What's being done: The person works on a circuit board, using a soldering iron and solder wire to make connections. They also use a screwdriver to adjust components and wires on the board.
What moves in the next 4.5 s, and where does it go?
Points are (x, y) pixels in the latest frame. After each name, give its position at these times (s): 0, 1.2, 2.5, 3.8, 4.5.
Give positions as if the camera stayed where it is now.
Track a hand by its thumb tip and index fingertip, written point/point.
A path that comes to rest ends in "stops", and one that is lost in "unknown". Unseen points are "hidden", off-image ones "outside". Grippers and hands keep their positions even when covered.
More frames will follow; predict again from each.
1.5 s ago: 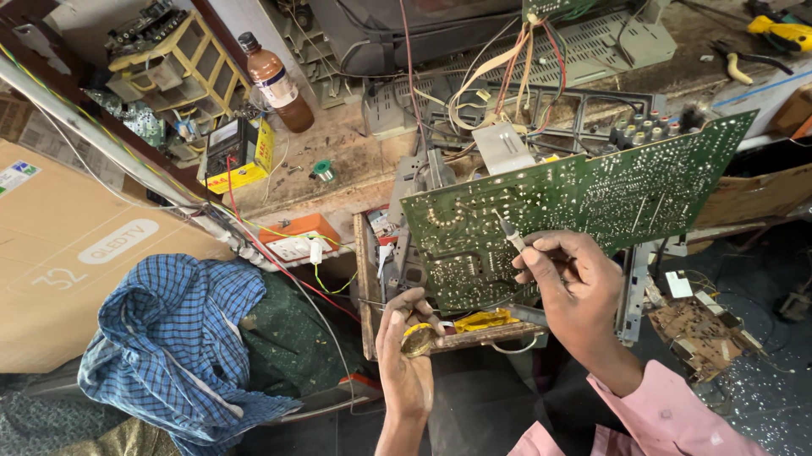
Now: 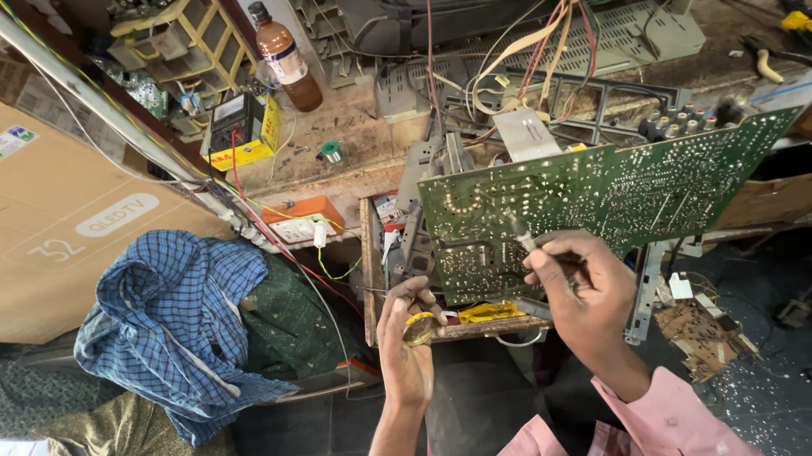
large green circuit board: (596, 209) (596, 209) (591, 203) (653, 178) (659, 178)
small round flux tin: (420, 328) (475, 371) (727, 64) hidden hidden
left hand: (399, 303)/(422, 281) (454, 341)/(467, 319) (415, 215)/(413, 181) (432, 162)/(458, 146) (444, 202)/(461, 212)
right hand: (538, 253)/(547, 245) (502, 402)/(501, 341) (769, 144)/(756, 147) (784, 195)/outside (781, 203)/outside

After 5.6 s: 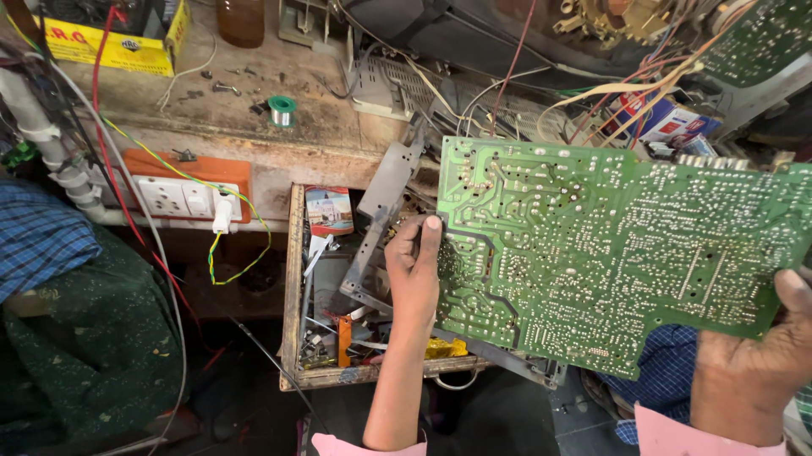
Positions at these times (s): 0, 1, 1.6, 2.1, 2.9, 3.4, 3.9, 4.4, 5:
right hand: (786, 287)/(787, 270) (774, 289)/(774, 282) (748, 284)/(744, 266) (744, 284)/(738, 265) (746, 283)/(740, 259) (748, 284)/(740, 259) (751, 287)/(743, 259) (749, 283)/(739, 254) (749, 284)/(740, 253)

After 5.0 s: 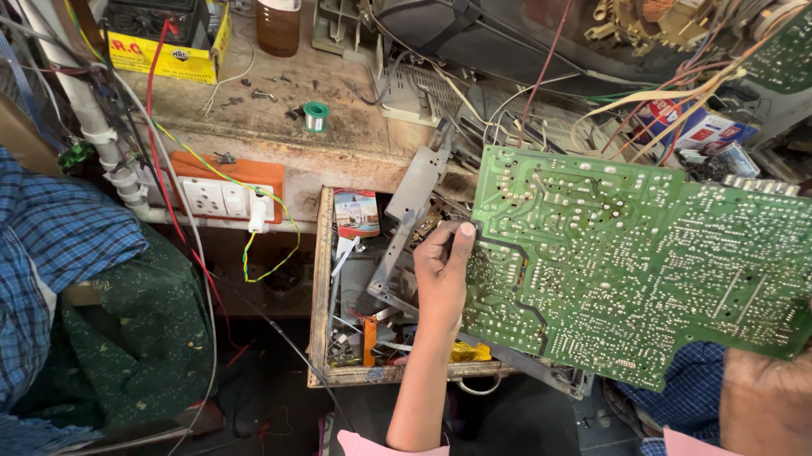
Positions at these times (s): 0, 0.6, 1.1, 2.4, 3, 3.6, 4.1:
right hand: (799, 302)/(789, 268) (800, 303)/(789, 267) (810, 314)/(797, 275) outside/(794, 272) (811, 312)/(794, 270) outside (806, 319)/(811, 316)

